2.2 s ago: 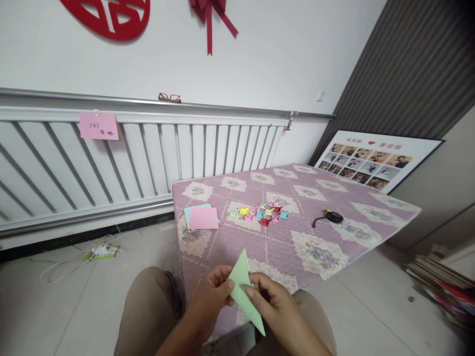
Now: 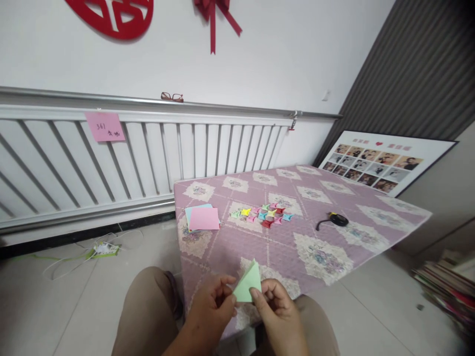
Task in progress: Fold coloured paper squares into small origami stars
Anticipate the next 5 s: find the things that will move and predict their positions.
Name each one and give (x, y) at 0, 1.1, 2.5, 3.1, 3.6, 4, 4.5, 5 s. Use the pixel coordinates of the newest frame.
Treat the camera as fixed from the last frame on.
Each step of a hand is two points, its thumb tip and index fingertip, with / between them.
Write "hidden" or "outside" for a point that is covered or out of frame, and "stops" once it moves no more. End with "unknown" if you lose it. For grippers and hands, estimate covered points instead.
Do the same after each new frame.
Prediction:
light green origami paper: (249, 285) (252, 304) (233, 292) (236, 289) (235, 288) (233, 290) (229, 297) (226, 304)
left hand: (237, 297)/(236, 284) (245, 314)/(240, 328) (227, 287)/(224, 302) (238, 308)/(228, 323) (236, 308)/(231, 314) (228, 302)/(227, 310) (228, 302)/(230, 301) (220, 295)/(223, 297)
right hand: (253, 288)/(258, 299) (252, 286)/(248, 295) (234, 296)/(240, 314) (244, 289)/(247, 309) (245, 290)/(247, 306) (245, 291)/(241, 294) (235, 297)/(235, 300) (232, 305)/(233, 305)

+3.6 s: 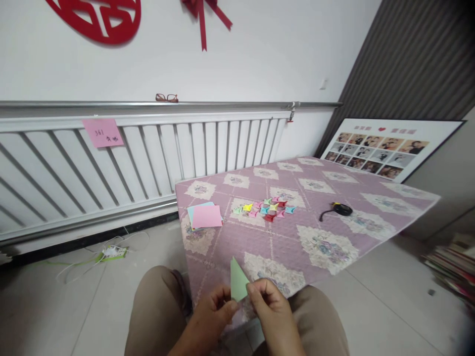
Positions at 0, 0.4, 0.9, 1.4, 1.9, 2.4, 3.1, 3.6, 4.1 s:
light green origami paper: (238, 282) (237, 284) (233, 291) (230, 297) (231, 314) (232, 313) (234, 308) stops
left hand: (240, 301)/(236, 307) (233, 295)/(232, 304) (232, 295)/(234, 294) (224, 289)/(227, 290) (232, 297)/(229, 291) (232, 297)/(231, 298) (226, 295)/(225, 302) (225, 298)/(226, 304) (224, 300)/(225, 305)
right hand: (248, 283)/(251, 299) (247, 284)/(244, 287) (238, 289)/(239, 293) (236, 297)/(237, 298) (237, 295)/(237, 298) (236, 288)/(237, 300) (238, 299)/(237, 295) (239, 304)/(238, 297) (238, 296)/(237, 296)

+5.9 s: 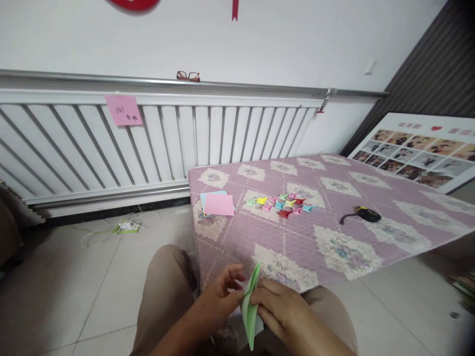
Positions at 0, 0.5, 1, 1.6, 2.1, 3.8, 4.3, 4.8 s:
light green origami paper: (250, 305) (252, 317) (254, 319) (255, 314) (255, 306) (266, 295) (271, 314) (276, 303)
left hand: (245, 297)/(244, 271) (239, 300)/(265, 290) (244, 302)/(255, 304) (250, 313)/(258, 317) (240, 309)/(241, 318) (263, 311)/(260, 315) (271, 334)/(263, 336) unknown
right hand: (258, 306)/(244, 310) (260, 311)/(250, 316) (258, 312)/(252, 320) (258, 315)/(255, 324) (276, 326)/(264, 326) (267, 292)/(263, 297) (276, 306)/(276, 314) (283, 283)/(282, 274)

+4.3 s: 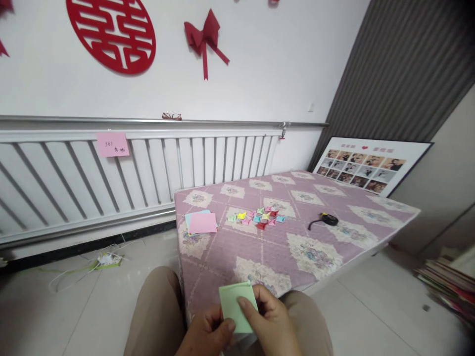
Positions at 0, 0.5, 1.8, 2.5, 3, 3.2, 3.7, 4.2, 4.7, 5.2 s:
light green origami paper: (238, 306) (244, 297) (227, 281) (227, 281) (229, 279) (229, 278) (230, 279) (230, 280) (230, 279) (230, 274)
right hand: (240, 296)/(243, 306) (247, 278)/(250, 274) (231, 269)/(231, 273) (231, 268)/(231, 272) (241, 268)/(239, 262) (245, 281)/(241, 275) (230, 314)/(226, 295) (224, 318)/(226, 292) (233, 313)/(236, 288) (220, 313)/(222, 281)

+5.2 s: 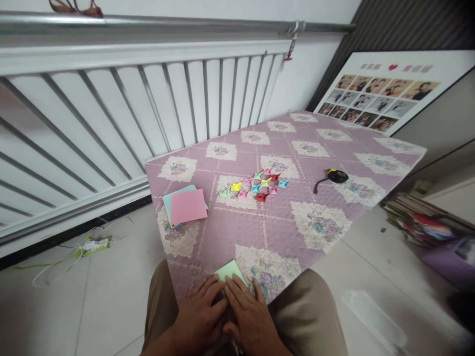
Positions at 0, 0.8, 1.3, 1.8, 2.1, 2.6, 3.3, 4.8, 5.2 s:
left hand: (228, 317)/(232, 295) (223, 314)/(230, 294) (220, 326)/(228, 295) (220, 325)/(221, 280) (221, 327)/(225, 285) (216, 327)/(228, 292) (219, 317)/(223, 278) (222, 277)/(221, 276) (219, 274)/(219, 275)
right hand: (223, 325)/(221, 286) (232, 285)/(227, 267) (224, 276)/(227, 268) (225, 280)/(227, 267) (227, 289)/(231, 265) (239, 313)/(234, 284) (237, 279)/(237, 261) (239, 282)/(238, 282) (242, 282)/(241, 287)

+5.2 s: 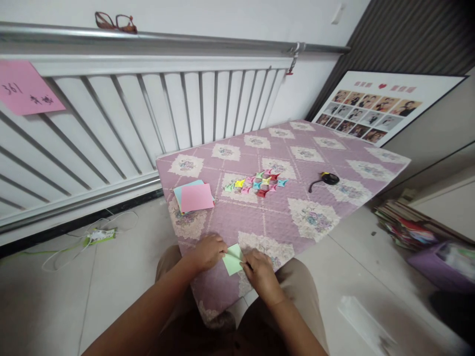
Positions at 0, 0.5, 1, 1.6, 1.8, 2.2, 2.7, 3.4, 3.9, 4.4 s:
left hand: (225, 254)/(225, 256) (224, 256)/(222, 258) (225, 255)/(224, 256) (224, 258)/(222, 258) (224, 258)/(222, 259) (223, 259)/(221, 259) (223, 259)/(221, 260) (225, 261)/(222, 262) (226, 265)/(234, 260) (226, 266)/(235, 260)
right hand: (245, 261)/(244, 265) (244, 263)/(244, 269) (243, 261)/(243, 267) (243, 263)/(244, 270) (243, 263)/(244, 271) (243, 265)/(242, 272) (243, 265)/(243, 273) (243, 268)/(240, 270) stops

